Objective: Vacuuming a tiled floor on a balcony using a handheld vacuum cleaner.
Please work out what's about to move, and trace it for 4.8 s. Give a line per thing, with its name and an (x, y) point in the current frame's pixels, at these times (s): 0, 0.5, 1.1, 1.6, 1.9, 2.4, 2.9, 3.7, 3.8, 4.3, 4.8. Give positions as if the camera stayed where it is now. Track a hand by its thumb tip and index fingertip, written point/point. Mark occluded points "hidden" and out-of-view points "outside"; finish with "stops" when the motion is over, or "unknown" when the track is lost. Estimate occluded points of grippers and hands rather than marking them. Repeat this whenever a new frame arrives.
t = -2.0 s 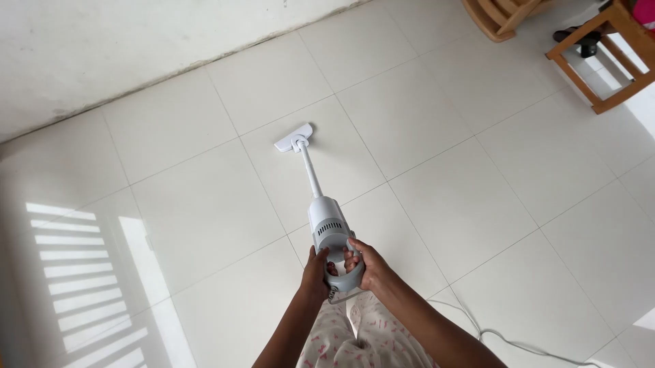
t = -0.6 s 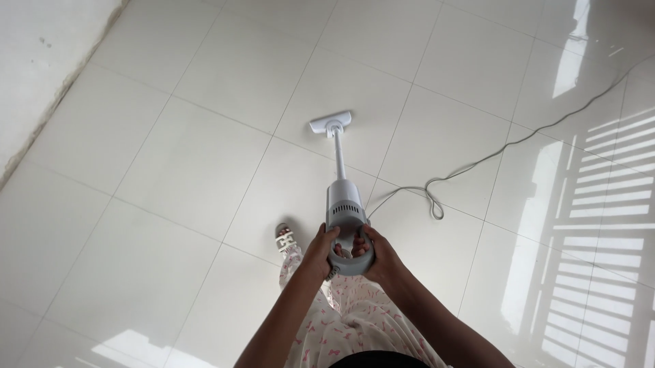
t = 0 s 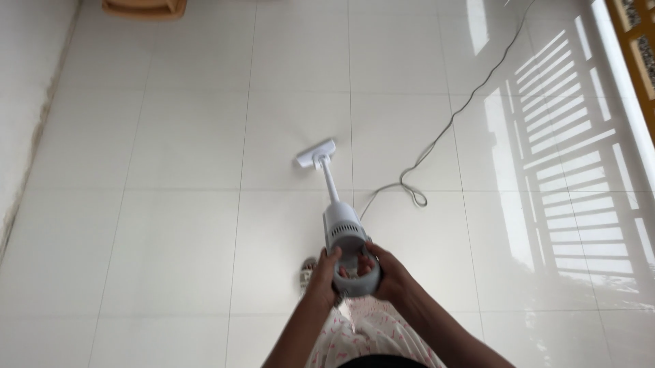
white and grey corded stick vacuum cleaner: (340, 216) (360, 229) (360, 263) (365, 254) (370, 250) (420, 153) (455, 133) (508, 158) (513, 160) (539, 163) (582, 148)
left hand: (341, 244)/(328, 249) (353, 275)/(350, 261) (333, 308)/(334, 289) (343, 294)/(340, 284) (351, 294)/(348, 283) (405, 177)/(404, 168) (435, 138)/(438, 138) (487, 164)/(484, 161) (492, 167)/(490, 165) (522, 168)/(520, 167) (561, 152)/(559, 150)
right hand: (366, 243)/(359, 256) (374, 264)/(369, 277) (358, 305)/(351, 318) (367, 293)/(360, 304) (378, 293)/(369, 306) (413, 186)/(416, 190) (434, 156)/(435, 161) (488, 173)/(488, 177) (493, 176)/(495, 178) (518, 182)/(517, 187) (563, 162)/(565, 165)

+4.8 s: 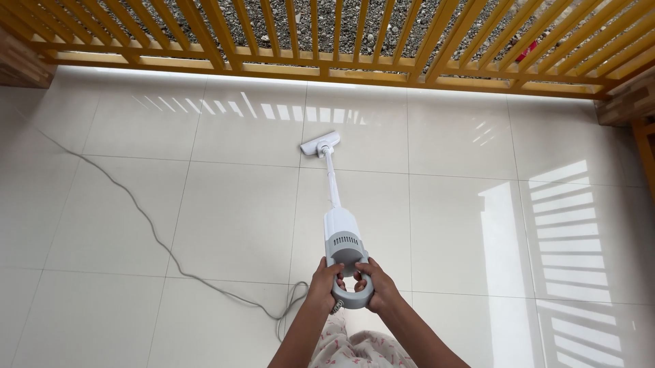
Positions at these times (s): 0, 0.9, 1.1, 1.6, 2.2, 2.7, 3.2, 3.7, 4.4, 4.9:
white and grey corded stick vacuum cleaner: (341, 223) (393, 259) (396, 262) (383, 223) (339, 182) (321, 146) (296, 138) (235, 141) (147, 131) (141, 117)
left hand: (342, 267)/(336, 263) (399, 308)/(394, 301) (400, 308)/(394, 302) (392, 265)/(373, 258) (359, 224)/(349, 215) (353, 173)/(332, 179) (334, 152)/(320, 166) (274, 155)/(264, 167) (184, 149)/(179, 155) (183, 132)/(174, 133)
right hand: (357, 266)/(361, 258) (417, 308)/(422, 298) (420, 310)/(423, 298) (412, 256)/(415, 250) (374, 213)/(371, 205) (360, 161)/(357, 157) (336, 134)/(337, 136) (269, 132)/(273, 132) (171, 124)/(180, 126) (172, 108)/(169, 111)

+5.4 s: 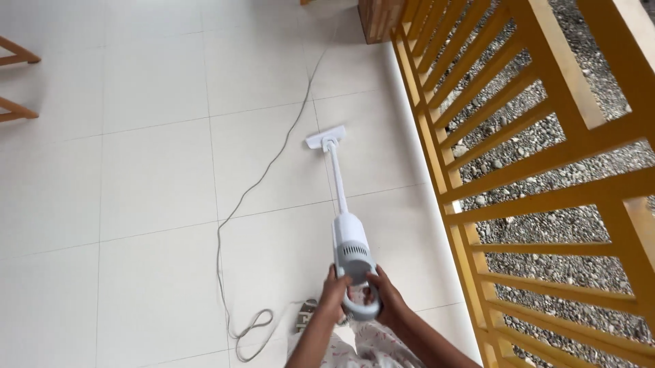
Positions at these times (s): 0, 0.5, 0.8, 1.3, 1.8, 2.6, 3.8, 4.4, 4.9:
white and grey corded stick vacuum cleaner: (349, 230) (354, 205) (349, 179) (326, 125) (343, 154) (358, 219) (313, 302) outside outside
left hand: (349, 282)/(347, 268) (356, 252)/(353, 243) (351, 218)/(339, 212) (329, 164)/(321, 159) (343, 197)/(341, 186) (359, 270)/(358, 255) (303, 358)/(295, 330) outside outside
right hand: (367, 275)/(366, 267) (376, 243)/(382, 236) (367, 209)/(375, 208) (342, 147)/(350, 150) (362, 188)/(371, 187) (377, 263)/(376, 259) (320, 357)/(331, 344) outside outside

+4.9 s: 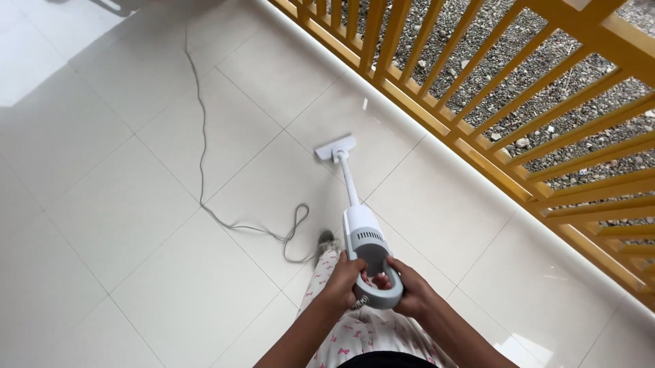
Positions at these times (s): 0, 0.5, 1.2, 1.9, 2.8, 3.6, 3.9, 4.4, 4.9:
white and grey corded stick vacuum cleaner: (360, 219) (344, 253) (369, 322) outside outside outside outside outside outside
left hand: (363, 267)/(361, 254) (326, 303)/(331, 288) (326, 364)/(335, 352) outside outside outside outside outside outside
right hand: (385, 257)/(371, 272) (355, 301)/(343, 305) outside outside outside outside outside outside outside

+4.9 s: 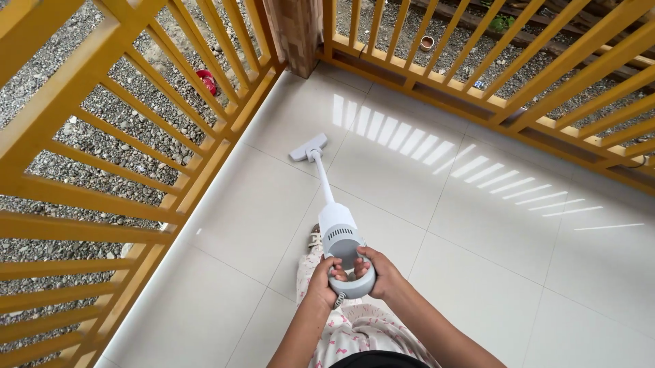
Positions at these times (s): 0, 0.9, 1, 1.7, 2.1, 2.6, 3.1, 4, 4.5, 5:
white and grey corded stick vacuum cleaner: (336, 217) (297, 145) (298, 148) (348, 176) (394, 213) (431, 241) (436, 220) (501, 229) (570, 273) (598, 290)
left hand: (342, 261)/(331, 252) (300, 185)/(294, 180) (302, 190)/(296, 185) (343, 210)/(335, 203) (390, 249)/(384, 238) (405, 273)/(393, 257) (399, 248)/(393, 232) (459, 239)/(456, 224) (525, 280)/(528, 274) (551, 295)/(549, 284)
right hand: (357, 248)/(361, 257) (308, 170)/(311, 175) (311, 174)/(313, 179) (359, 206)/(356, 212) (412, 252)/(407, 257) (430, 279)/(422, 286) (429, 250)/(419, 255) (481, 257)/(471, 259) (542, 302)/(533, 305) (579, 312)/(566, 314)

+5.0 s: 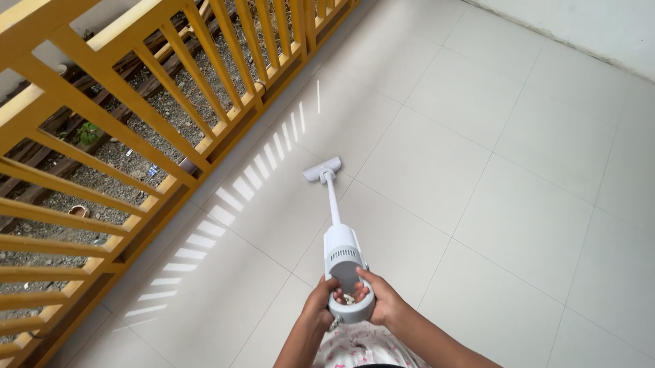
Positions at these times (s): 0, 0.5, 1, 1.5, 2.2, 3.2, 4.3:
white and grey corded stick vacuum cleaner: (340, 239) (324, 186) (318, 162) (339, 142) (342, 139) (391, 231) (419, 214)
left hand: (339, 285)/(332, 272) (319, 228)/(319, 215) (309, 200)/(307, 192) (346, 178)/(340, 172) (376, 163)/(358, 168) (442, 234)/(420, 242) (460, 202)/(450, 209)
right hand: (356, 270)/(357, 277) (336, 218)/(340, 230) (325, 192)/(326, 199) (360, 164)/(357, 177) (374, 145)/(378, 159) (423, 215)/(439, 222) (445, 190)/(450, 190)

